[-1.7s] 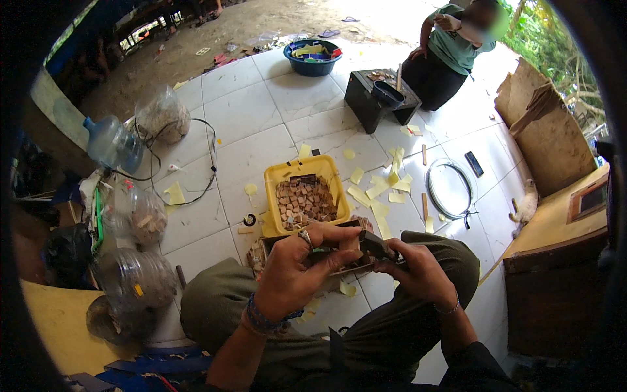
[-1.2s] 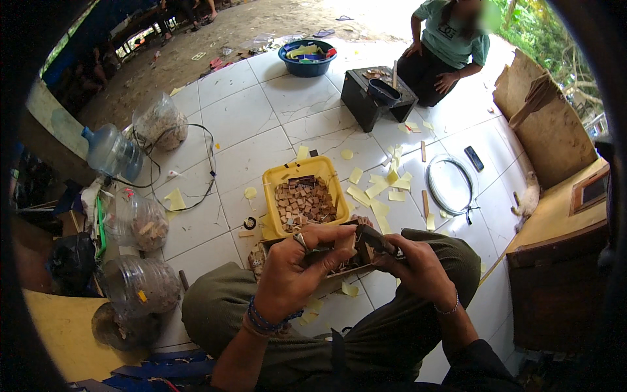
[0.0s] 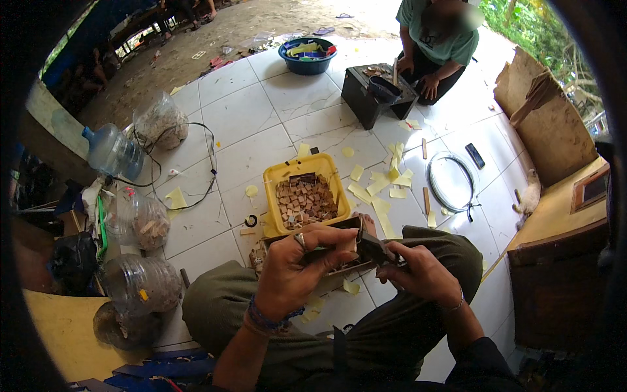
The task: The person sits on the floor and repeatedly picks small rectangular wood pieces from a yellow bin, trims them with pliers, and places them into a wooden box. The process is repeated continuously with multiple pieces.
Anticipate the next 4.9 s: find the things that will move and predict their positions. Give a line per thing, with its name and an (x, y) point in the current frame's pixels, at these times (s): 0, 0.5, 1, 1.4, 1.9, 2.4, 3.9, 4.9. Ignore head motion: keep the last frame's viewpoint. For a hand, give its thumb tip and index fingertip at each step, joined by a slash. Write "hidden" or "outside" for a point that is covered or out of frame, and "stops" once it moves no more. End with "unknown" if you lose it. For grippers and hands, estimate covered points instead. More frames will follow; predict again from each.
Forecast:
pliers with chipped white handles: (384, 254) (381, 247) (381, 242) (378, 242) (379, 235) (373, 241) (393, 234) (376, 244)
small rectangular wood piece: (347, 244) (340, 243) (337, 244) (338, 244) (335, 232) (326, 236) hidden hidden
left hand: (348, 257)/(353, 233) (338, 258)/(347, 231) (332, 256)/(346, 233) (330, 258)/(343, 237) (346, 251)/(339, 215) (347, 238)/(344, 229) (355, 253)/(358, 238) (157, 216)/(146, 203)
right hand: (377, 273)/(378, 255) (376, 265)/(376, 243) (377, 258)/(378, 239) (377, 257)/(378, 238) (378, 254)/(379, 233) (375, 253)/(377, 232) (378, 235)/(376, 230) (365, 231)/(364, 236)

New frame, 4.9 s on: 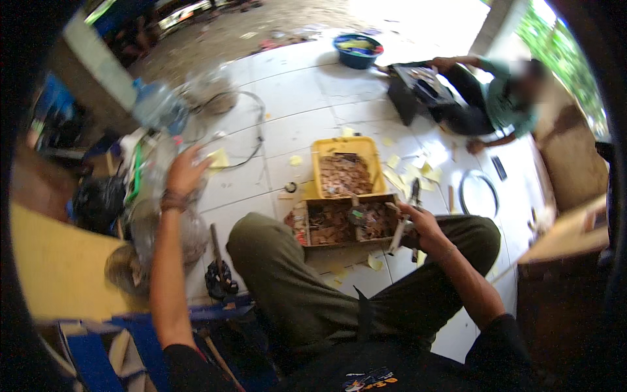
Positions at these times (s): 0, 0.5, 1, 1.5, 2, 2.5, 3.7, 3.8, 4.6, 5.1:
pliers with chipped white handles: (408, 218) (418, 216) (401, 216) (436, 203) (458, 200) (490, 205) (420, 202) (414, 207) stops
clear plastic jug with orange sticker: (174, 237) (169, 228) (254, 151) (431, 112) (463, 148) stops
small rectangular wood piece: hidden hidden hidden hidden hidden hidden (381, 176) (379, 180) (391, 193) (397, 192)
left hand: (210, 160)/(201, 147) (168, 233)/(159, 229) (228, 166)/(218, 159) (407, 124)/(406, 115) (449, 150)/(457, 141) (329, 195)/(331, 191) (376, 169)/(378, 169) (375, 170)/(382, 169) (389, 197)/(389, 189) (397, 196)/(398, 188)
right hand: (401, 203)/(398, 210) (410, 196)/(405, 209) (395, 198)/(388, 212) (435, 188)/(418, 195) (458, 189)/(441, 189) (497, 197)/(481, 194) (412, 207)/(407, 200) (408, 215)/(411, 195) (418, 223)/(414, 190) (419, 221)/(419, 190)

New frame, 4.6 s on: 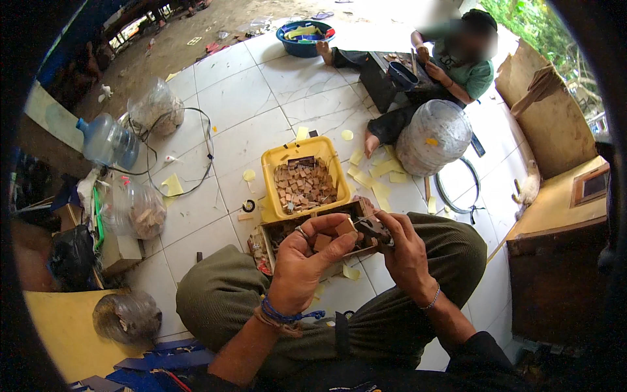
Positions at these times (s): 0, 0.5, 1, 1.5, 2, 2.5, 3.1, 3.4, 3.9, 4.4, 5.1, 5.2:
pliers with chipped white handles: (379, 231) (383, 231) (379, 233) (377, 252) (379, 246) (381, 237) (378, 242) (375, 240) (369, 239) (365, 240) (369, 277) (368, 265)
small rectangular wood piece: (345, 227) (352, 226) (346, 227) (341, 242) (337, 244) (331, 238) (325, 233) (325, 236) (332, 236) (331, 234) (323, 252) (324, 246)
left hand: (343, 236)/(343, 219) (352, 235)/(353, 219) (353, 235)/(348, 219) (344, 253)/(347, 230) (338, 257)/(344, 230) (337, 248)/(332, 221) (336, 240)/(334, 225) (337, 241)/(335, 230) (339, 240)/(336, 232) (338, 239)/(333, 230) (322, 260)/(321, 253) (327, 253)/(325, 244)
right hand: (387, 243)/(377, 209) (389, 241)/(383, 209) (388, 248)/(378, 214) (368, 275)/(368, 256) (372, 257)/(369, 236) (374, 248)/(375, 227) (380, 251)/(379, 227) (379, 253)/(377, 229) (374, 250)/(373, 228) (373, 254)/(368, 231) (362, 282)/(360, 287) (363, 269)/(359, 272)

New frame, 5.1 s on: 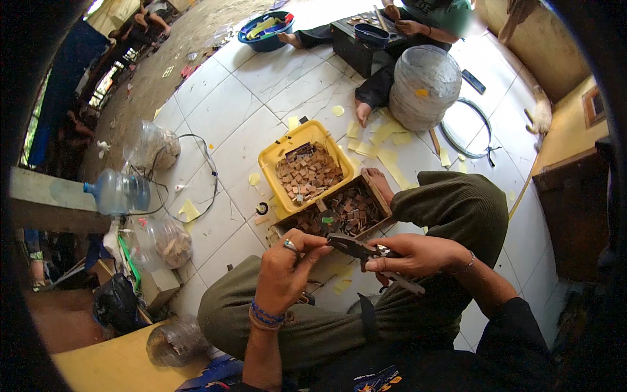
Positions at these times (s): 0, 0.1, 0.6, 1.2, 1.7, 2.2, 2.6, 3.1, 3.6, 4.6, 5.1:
pliers with chipped white handles: (377, 257) (372, 244) (419, 193) (408, 191) (375, 205) stops
small rectangular wood piece: hidden hidden hidden (313, 209) (321, 202) (336, 209) (338, 209) (335, 208) (338, 204) (330, 220) (326, 219)
left hand: (323, 250)/(320, 243) (325, 242)/(321, 234) (348, 219)/(339, 208) (305, 210)/(304, 196) (320, 208)/(315, 190) (343, 218)/(332, 191) (343, 216)/(337, 193) (336, 214)/(335, 197) (339, 209)/(340, 193) (333, 228)/(322, 198) (330, 227)/(317, 198)
right hand: (368, 264)/(372, 268) (365, 251)/(366, 253) (430, 158)/(406, 163) (399, 185)/(390, 179) (391, 220)/(372, 187) (387, 216)/(369, 184) (390, 220)/(370, 188) (390, 219)/(372, 188) (379, 221)/(372, 195) (378, 223)/(376, 205) (378, 224)/(376, 205)

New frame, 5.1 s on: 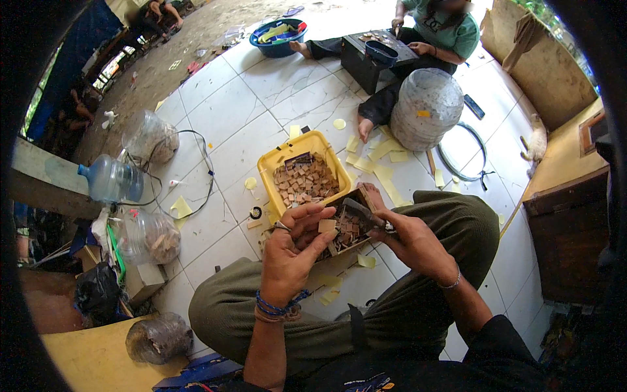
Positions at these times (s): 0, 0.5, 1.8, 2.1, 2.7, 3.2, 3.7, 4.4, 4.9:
pliers with chipped white handles: (375, 220) (372, 222) (427, 207) (428, 209) (427, 206) (424, 205) (410, 208) (368, 217) (385, 210)
small rectangular wood piece: (327, 226) (315, 222) hidden hidden hidden hidden hidden hidden hidden
small rectangular wood piece: hidden hidden hidden hidden hidden hidden hidden (315, 201) (346, 215)
left hand: (330, 235)/(320, 206) (333, 224)/(329, 211) (341, 235)/(340, 223) (337, 215)/(331, 202) (283, 198)/(280, 194) (276, 193)/(279, 190) (278, 172)/(276, 173) (325, 208)/(317, 182) (351, 228)/(346, 201)
right hand: (374, 236)/(374, 218) (375, 233)/(376, 214) (445, 178)/(420, 179) (446, 180)/(419, 184) (438, 185)/(413, 189) (432, 187)/(408, 190) (419, 182)/(397, 187) (368, 233)/(366, 205) (393, 226)/(383, 191)

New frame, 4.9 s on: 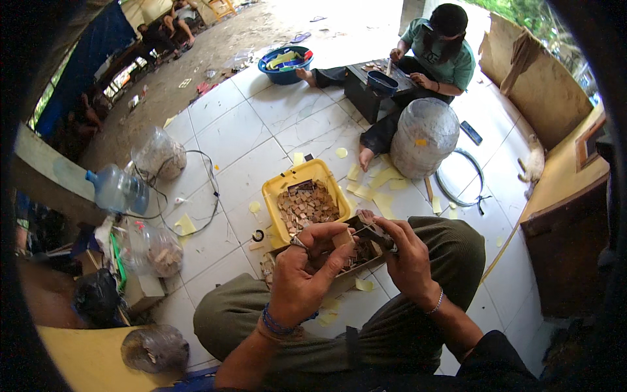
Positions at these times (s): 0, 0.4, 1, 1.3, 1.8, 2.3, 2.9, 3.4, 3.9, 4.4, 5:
pliers with chipped white handles: (380, 235) (385, 241) (386, 243) (386, 261) (380, 247) (377, 244) (375, 245) (372, 247) (372, 248) (369, 249) (372, 284)
small rectangular wood piece: (342, 239) (346, 240) (349, 237) (350, 244) (339, 243) (334, 244) (324, 244) (321, 248) (320, 249) (319, 249) (316, 266)
left hand: (346, 250)/(343, 226) (350, 251)/(349, 226) (350, 246)/(351, 223) (347, 259)/(353, 233) (339, 256)/(347, 228) (339, 253)/(340, 232) (339, 247)/(333, 227) (339, 248)/(338, 243) (339, 249)/(338, 244) (337, 250)/(337, 246) (327, 275)/(325, 266)
right hand: (387, 250)/(378, 217) (386, 247)/(380, 221) (381, 250)/(379, 231) (377, 277)/(373, 267) (375, 259)/(372, 237) (376, 256)/(372, 234) (377, 257)/(372, 234) (375, 256)/(372, 236) (375, 258)/(372, 237) (379, 262)/(370, 239) (365, 296)/(364, 292)

